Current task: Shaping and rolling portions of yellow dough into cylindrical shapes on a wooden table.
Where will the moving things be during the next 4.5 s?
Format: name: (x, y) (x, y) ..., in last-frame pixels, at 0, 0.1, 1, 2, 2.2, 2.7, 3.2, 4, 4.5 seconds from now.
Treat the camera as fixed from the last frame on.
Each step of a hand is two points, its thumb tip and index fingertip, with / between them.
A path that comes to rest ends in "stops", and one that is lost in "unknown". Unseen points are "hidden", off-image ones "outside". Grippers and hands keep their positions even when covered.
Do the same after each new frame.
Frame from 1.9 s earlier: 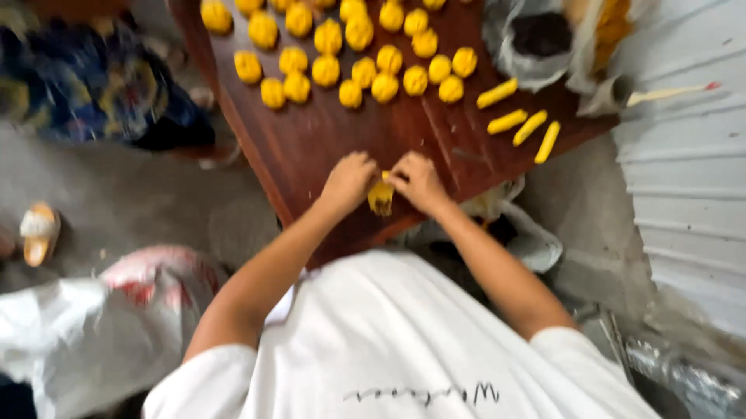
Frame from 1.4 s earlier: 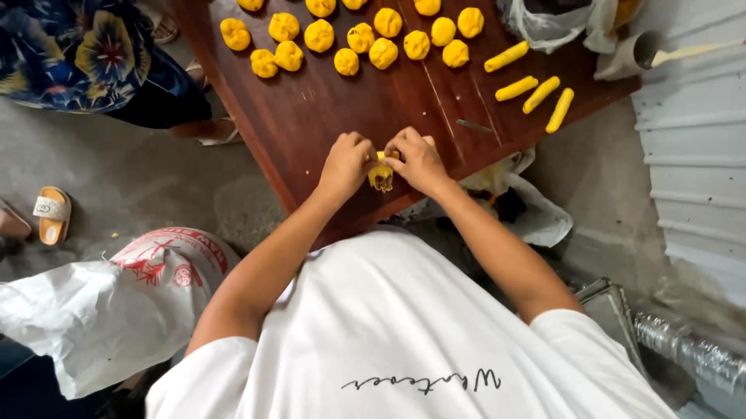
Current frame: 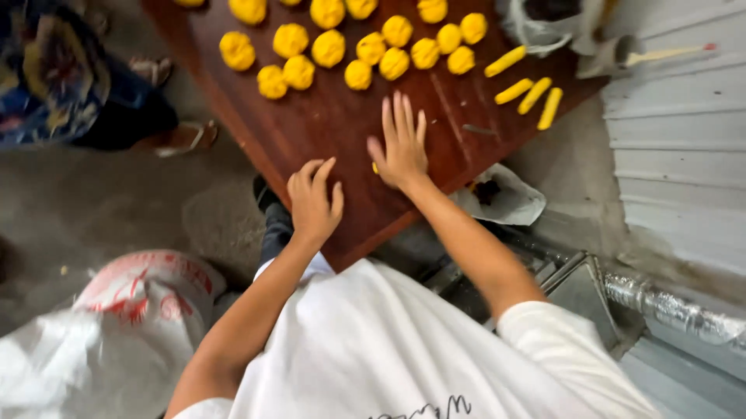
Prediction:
yellow dough piece: (378, 168) (396, 153) (512, 59) stops
yellow dough piece: (358, 74) (358, 74) (403, 170) (389, 160) (385, 165) (383, 159) (386, 178) (381, 179) hidden
left hand: (339, 183)/(332, 157) (343, 168)/(337, 142) (390, 171)/(376, 129) (326, 148)/(316, 124) (324, 151)/(315, 127) (384, 213)/(391, 184) (379, 201)/(384, 177) (383, 189)/(377, 175) (319, 161)/(317, 142)
right hand: (369, 154)/(386, 114) (372, 141)/(388, 104) (395, 179)/(399, 157) (352, 98)/(361, 62) (363, 115)/(381, 79) (406, 203)/(395, 176) (413, 184)/(405, 163) (389, 191)/(393, 176) (357, 151)/(378, 114)

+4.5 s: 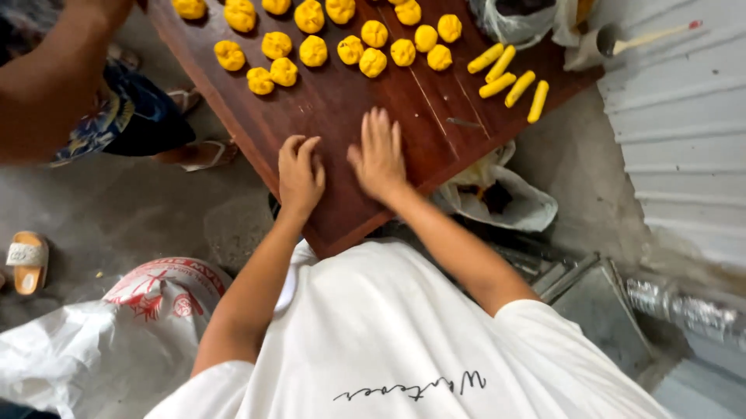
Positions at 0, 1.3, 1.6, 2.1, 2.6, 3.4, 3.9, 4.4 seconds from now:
yellow dough piece: (439, 57) (462, 67) (438, 73) (411, 116) (386, 156) (389, 156) (392, 162) (387, 185)
left hand: (315, 158)/(312, 140) (320, 154)/(318, 134) (315, 151)/(314, 129) (316, 151)/(315, 128) (318, 153)/(315, 129) (373, 202)/(385, 173) (381, 214)/(389, 187) (383, 172)/(382, 166)
right hand: (350, 149)/(368, 114) (441, 80)/(453, 56) (433, 75)/(444, 64) (365, 96)/(384, 64) (356, 89)/(374, 55) (410, 184)/(399, 161) (407, 212)/(398, 190) (393, 178)/(401, 169)

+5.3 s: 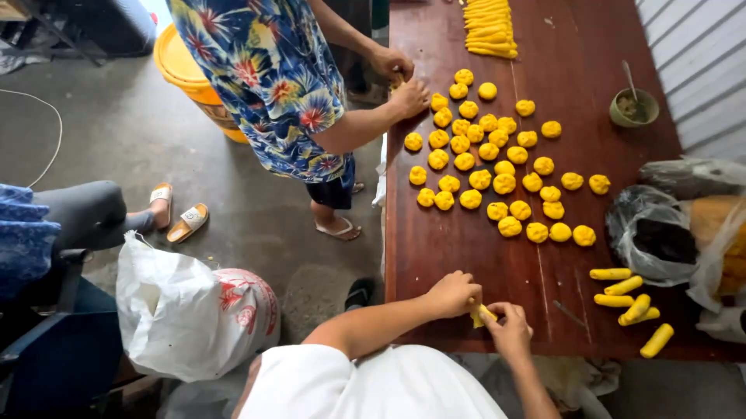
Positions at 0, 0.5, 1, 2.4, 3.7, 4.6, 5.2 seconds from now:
yellow dough piece: (481, 314) (485, 317) hidden (646, 297) stops
yellow dough ball: (561, 232) (561, 232) (561, 232) (565, 249) (579, 269) stops
yellow dough piece: (520, 209) (520, 209) (520, 209) (520, 209) (528, 213) (487, 284) (477, 292)
left hand: (476, 309)/(479, 301) (474, 308)/(480, 287) (445, 276)/(453, 263) (453, 278)/(457, 266) (450, 269)/(458, 259) stops
right hand: (482, 312)/(493, 303) (486, 302)/(505, 286) (499, 262)/(534, 257) (575, 245)/(590, 244) (522, 215)/(536, 203) (475, 283)/(508, 278) (474, 247)/(495, 231)

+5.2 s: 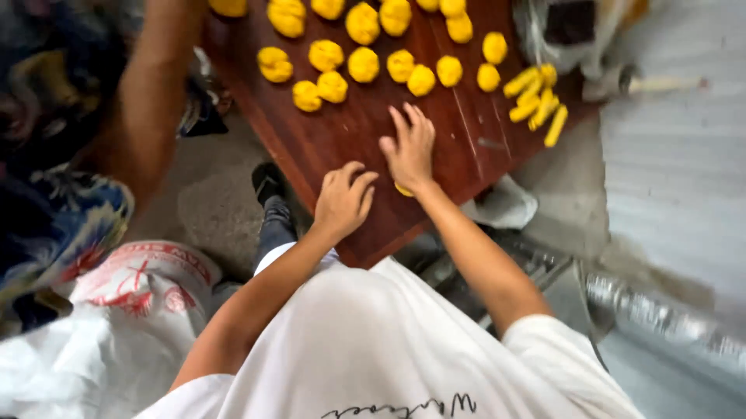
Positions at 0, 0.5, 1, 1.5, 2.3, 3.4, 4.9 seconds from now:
yellow dough piece: (403, 187) (398, 186) (394, 184) (400, 198) (395, 200) (406, 224) hidden
left hand: (370, 189)/(373, 173) (367, 191)/(372, 177) (395, 249)/(403, 225) (400, 229)/(410, 206) (405, 222)/(396, 216) (381, 206)/(381, 193) (379, 192)/(378, 177)
right hand: (384, 137)/(400, 104) (392, 151)/(411, 122) (414, 240)/(409, 218) (432, 227)/(420, 206) (407, 211)/(410, 198) (402, 256)/(416, 225) (578, 114)/(594, 109)

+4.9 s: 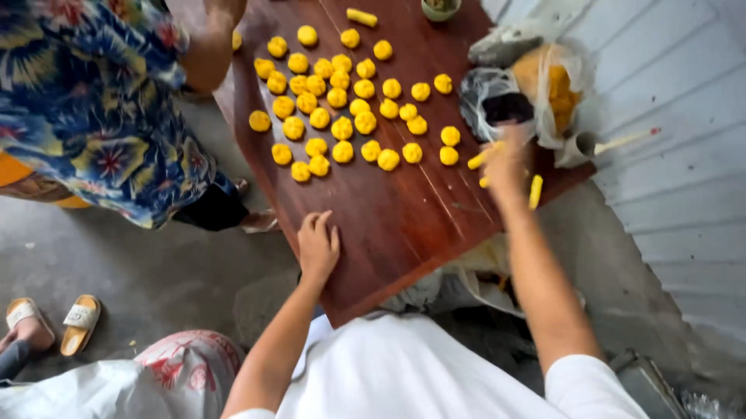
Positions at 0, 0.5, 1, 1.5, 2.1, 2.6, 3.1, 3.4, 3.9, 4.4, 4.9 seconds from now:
yellow dough piece: (411, 152) (413, 150) (401, 217) (406, 227) (412, 219) (406, 231) (408, 234) (415, 233) (415, 239) (415, 246) (414, 252)
left hand: (333, 227)/(327, 211) (341, 227)/(337, 212) (341, 233)/(338, 218) (347, 236)/(341, 220) (348, 236)/(342, 221) (346, 238)/(341, 222) (346, 242)/(339, 228) (350, 241)/(343, 227) (346, 231)/(341, 217) (404, 282)/(413, 257) (401, 304)/(406, 276)
right hand: (493, 136)/(507, 130) (410, 156)/(415, 139) (399, 223)/(399, 206) (403, 232)/(403, 213) (399, 216)/(409, 193) (384, 198)/(395, 170) (379, 187)/(393, 159) (385, 187)/(395, 163) (384, 193)/(395, 165) (424, 284)/(417, 261) (427, 302)/(419, 278)

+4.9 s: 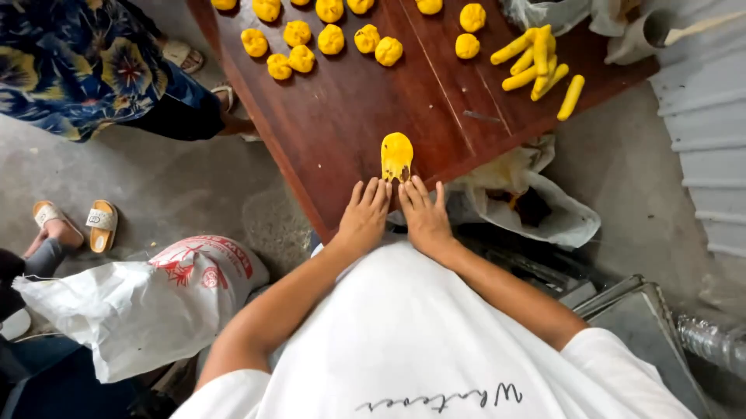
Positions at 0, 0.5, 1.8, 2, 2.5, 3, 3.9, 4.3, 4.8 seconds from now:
yellow dough piece: (396, 157) (384, 164) (396, 167) (374, 174) (365, 155) (575, 29) hidden hidden hidden
yellow dough ball: (429, 5) (429, 5) (429, 5) (429, 5) (429, 5) (429, 5) (436, 27) (415, 90) (400, 108)
left hand: (382, 215)/(387, 185) (376, 156)/(379, 138) (350, 134)/(341, 110) (323, 140)/(319, 119) (316, 128)/(310, 107) (309, 134)/(301, 117) (322, 135)/(331, 129) (349, 116)/(345, 98) (332, 117)/(324, 102)
right hand: (412, 213)/(403, 187) (392, 156)/(390, 139) (390, 127)/(406, 98) (362, 178)/(377, 140) (355, 152)/(366, 118) (563, 24)/(590, 14) (404, 32)/(418, 43) (403, 101)/(400, 82) (389, 126)/(385, 98)

